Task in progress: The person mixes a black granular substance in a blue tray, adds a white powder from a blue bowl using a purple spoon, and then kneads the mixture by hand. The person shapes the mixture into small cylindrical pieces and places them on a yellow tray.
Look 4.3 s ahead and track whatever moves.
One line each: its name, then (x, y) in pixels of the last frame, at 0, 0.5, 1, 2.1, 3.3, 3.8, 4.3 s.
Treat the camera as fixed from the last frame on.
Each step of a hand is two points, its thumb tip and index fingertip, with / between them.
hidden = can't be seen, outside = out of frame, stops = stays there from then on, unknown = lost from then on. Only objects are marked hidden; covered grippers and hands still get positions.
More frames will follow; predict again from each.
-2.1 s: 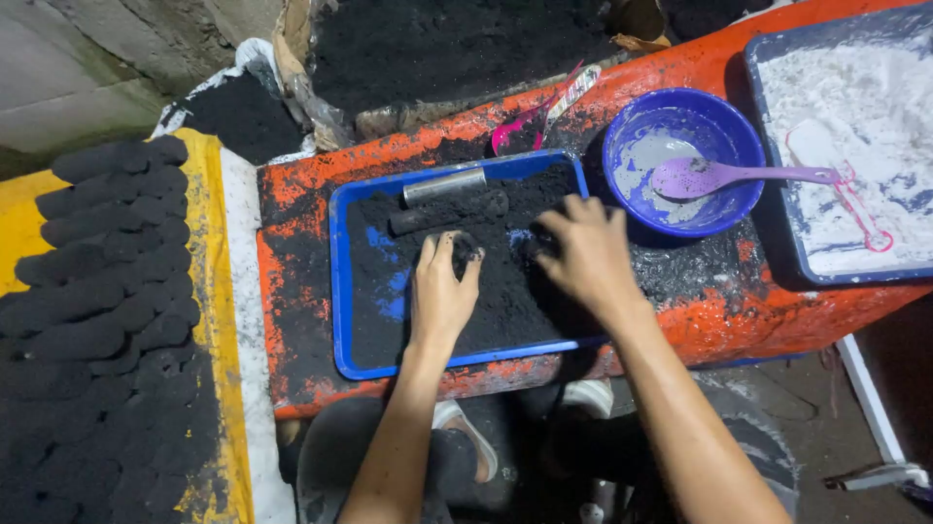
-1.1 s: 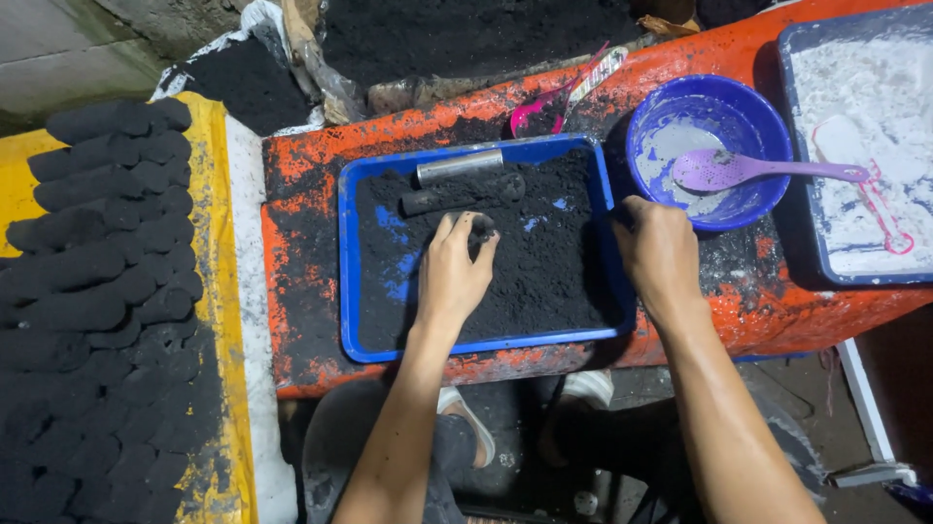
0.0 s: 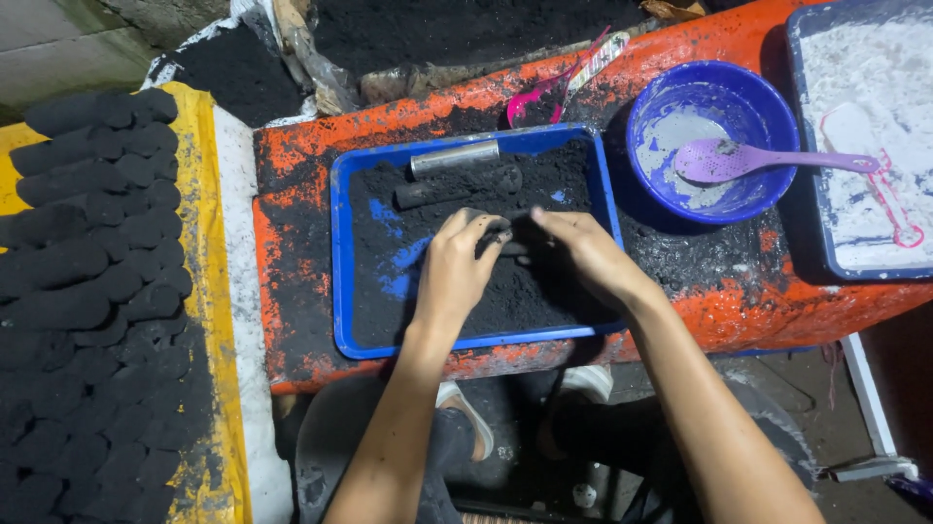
left hand: (501, 239)/(503, 221) (510, 236)/(514, 222) (513, 243)/(514, 237) (495, 234)/(484, 250) (492, 245)/(483, 231) (497, 266)/(499, 243) (479, 260)/(483, 235)
right hand: (517, 213)/(499, 231) (520, 241)/(518, 228) (538, 235)/(537, 237) (540, 297)/(510, 245) (522, 243)/(522, 218) (535, 243)/(539, 222) (549, 239)/(566, 225)

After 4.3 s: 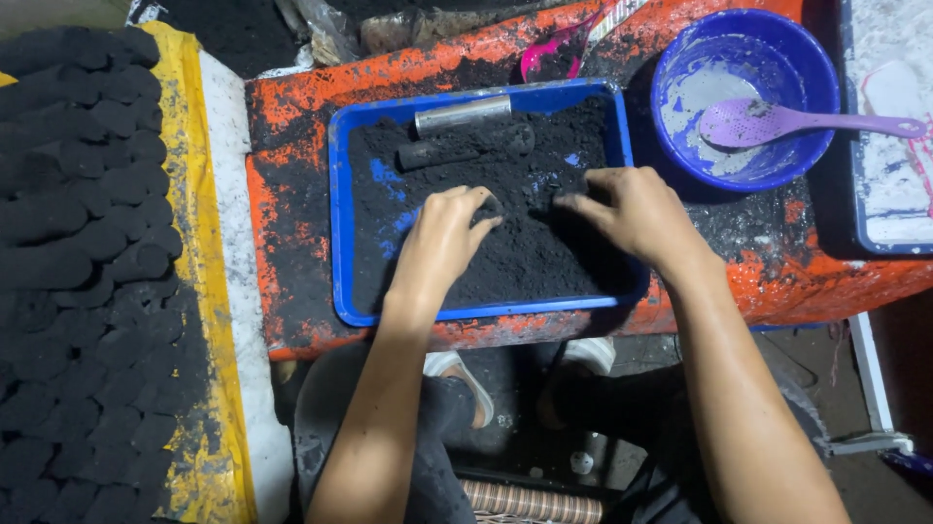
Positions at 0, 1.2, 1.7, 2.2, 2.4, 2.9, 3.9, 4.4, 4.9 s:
black granular mixture: (513, 215) (498, 222) (497, 207) (496, 212) (505, 213) (514, 196) (512, 215) (512, 214) (504, 213)
left hand: (487, 225)/(492, 198) (474, 265)/(469, 209) (469, 237)/(473, 208) (489, 225)/(483, 203) (499, 238)/(445, 191) (523, 201)/(489, 172) (492, 214)/(483, 227) (490, 215)/(494, 198) (468, 198)/(447, 185)
right hand: (564, 203)/(582, 189) (516, 256)/(499, 210) (446, 266)/(424, 208) (500, 235)/(489, 187) (543, 297)/(543, 187) (515, 221)/(512, 166) (548, 215)/(548, 208) (550, 204)/(547, 176) (549, 251)/(553, 158)

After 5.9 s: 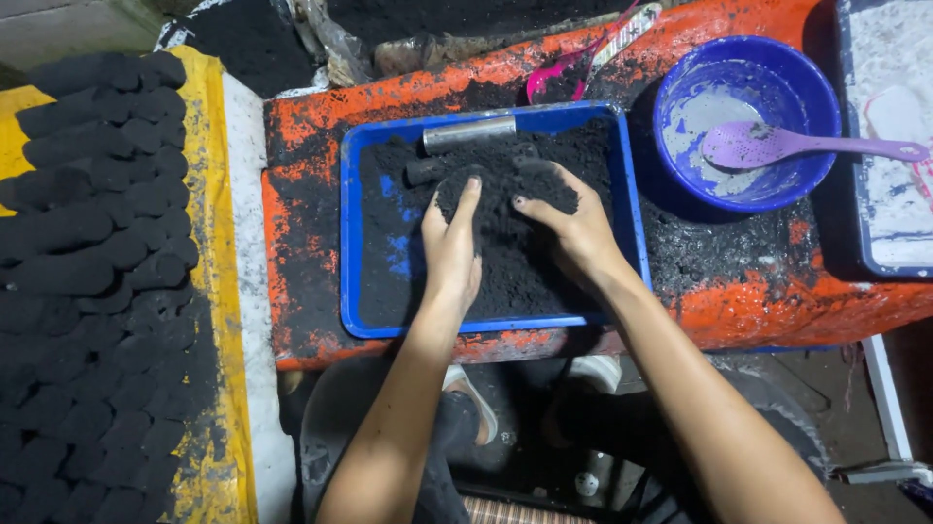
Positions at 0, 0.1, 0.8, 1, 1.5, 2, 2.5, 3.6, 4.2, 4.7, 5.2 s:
black granular mixture: (503, 208) (504, 208) (512, 224) (510, 217) (517, 228) (503, 214) (522, 196) (494, 209) (495, 201) (517, 200) (514, 215)
left hand: (480, 171)/(473, 170) (476, 175)/(476, 181) (492, 183)/(496, 199) (497, 193)/(491, 187) (510, 213)/(488, 182) (556, 219)/(513, 200) (482, 185)/(484, 192) (529, 225)/(464, 209) (448, 158)/(464, 154) (500, 184)/(500, 197) (503, 194)/(497, 197)
right hand: (511, 199)/(525, 159) (519, 192)/(532, 166) (548, 178)/(548, 204) (523, 191)/(540, 184) (528, 275)/(535, 184) (515, 270)/(531, 185) (545, 203)/(543, 194) (499, 294)/(526, 176) (513, 199)/(530, 151) (526, 171)/(531, 165) (531, 202)/(531, 170)

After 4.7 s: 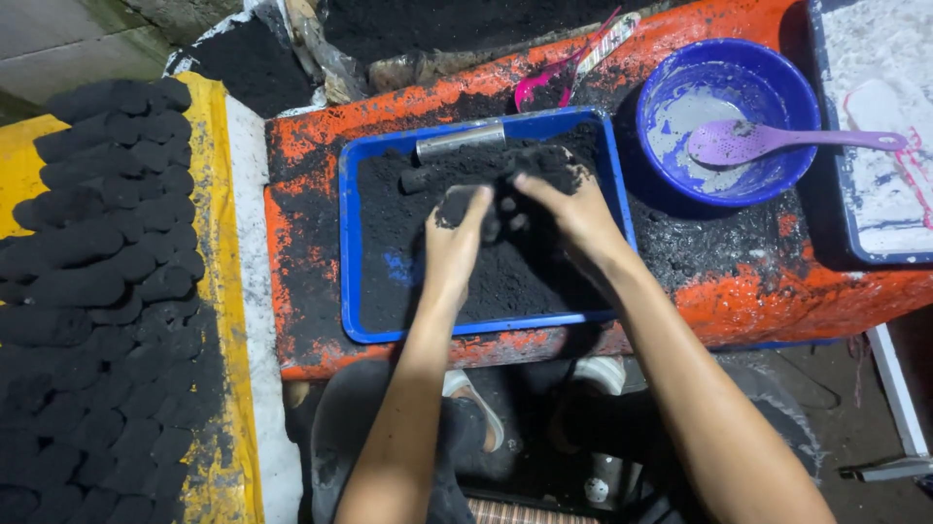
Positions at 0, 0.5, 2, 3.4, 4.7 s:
black granular mixture: (504, 204) (502, 218) (500, 237) (476, 274) (494, 245)
left hand: (487, 189)/(488, 201) (490, 199)/(485, 202) (478, 215)/(469, 231) (470, 344)/(458, 271) (509, 289)/(457, 247)
right hand: (512, 176)/(517, 170) (517, 205)/(516, 175) (525, 198)/(522, 198) (524, 336)/(490, 295) (525, 320)/(526, 219)

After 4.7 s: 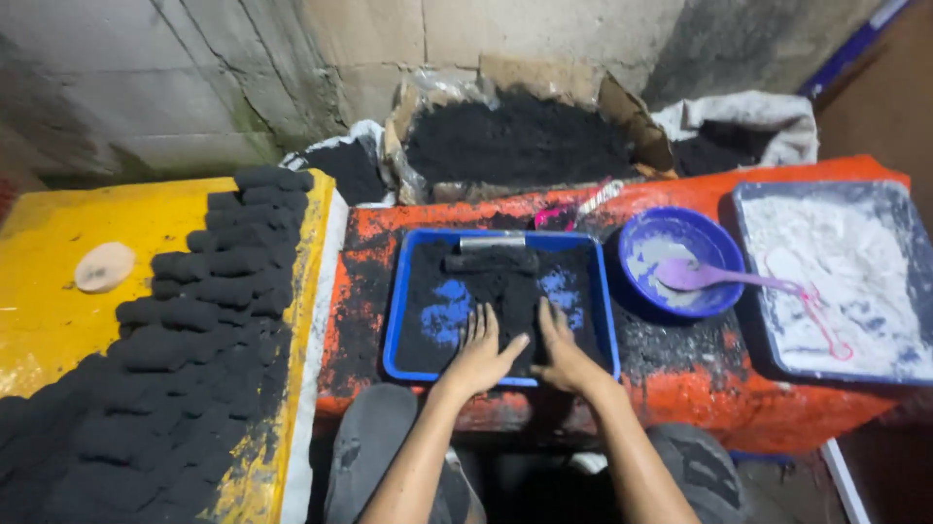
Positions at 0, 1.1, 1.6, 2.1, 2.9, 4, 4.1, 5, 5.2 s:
round blue plastic bowl: (681, 262) (681, 262) (681, 262) (679, 255) (523, 263) (507, 267) (512, 265) (531, 277) (530, 275)
purple plastic spoon: (713, 275) (713, 275) (713, 275) (713, 275) (554, 268) (566, 294) (563, 297) (523, 353) (522, 350)
black granular mixture: (515, 313) (520, 311) (519, 307) (523, 312) (441, 326) stops
left hand: (526, 337)/(490, 308) (502, 298)/(485, 294) (527, 310)/(497, 288) (503, 297)/(493, 286) (499, 283)/(468, 265) (462, 281)/(446, 261) (472, 285)/(450, 258) (482, 306)/(473, 271) (479, 308)/(470, 271)
right hand: (532, 371)/(540, 297) (542, 309)/(548, 294) (532, 332)/(536, 295) (687, 290)/(730, 310) (568, 319)/(579, 310) (571, 300)/(578, 295) (564, 304)/(572, 291) (514, 327)/(515, 328) (513, 325)/(514, 326)

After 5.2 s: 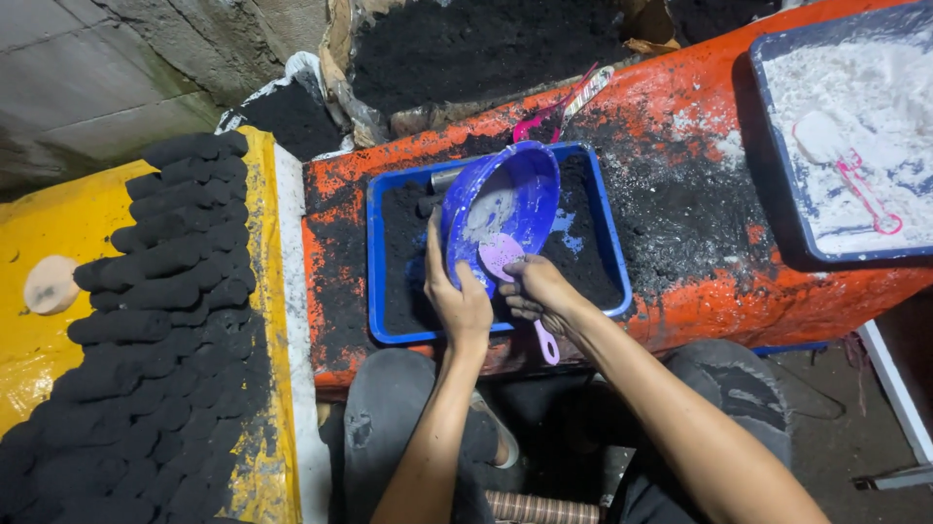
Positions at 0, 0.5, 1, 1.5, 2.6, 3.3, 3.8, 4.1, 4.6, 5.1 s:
purple plastic spoon: (520, 288) (529, 268) (535, 231) (519, 217) (532, 225) (507, 230) (507, 270) (555, 223) (513, 247) (524, 244)
left hand: (454, 259)/(434, 218) (467, 275)/(443, 221) (475, 278)/(446, 222) (472, 275)/(444, 226) (470, 276)/(434, 228) (472, 271)/(438, 236) (452, 254)/(434, 237) (465, 253)/(448, 234) (453, 255)/(437, 238) (457, 254)/(444, 240)
right hand: (502, 266)/(504, 266) (514, 244)/(517, 246) (533, 220)/(541, 211) (513, 215)/(526, 193) (528, 226)/(535, 217) (495, 230)/(505, 210) (497, 269)/(488, 250) (544, 227)/(548, 192) (505, 243)/(500, 222) (518, 251)/(502, 222)

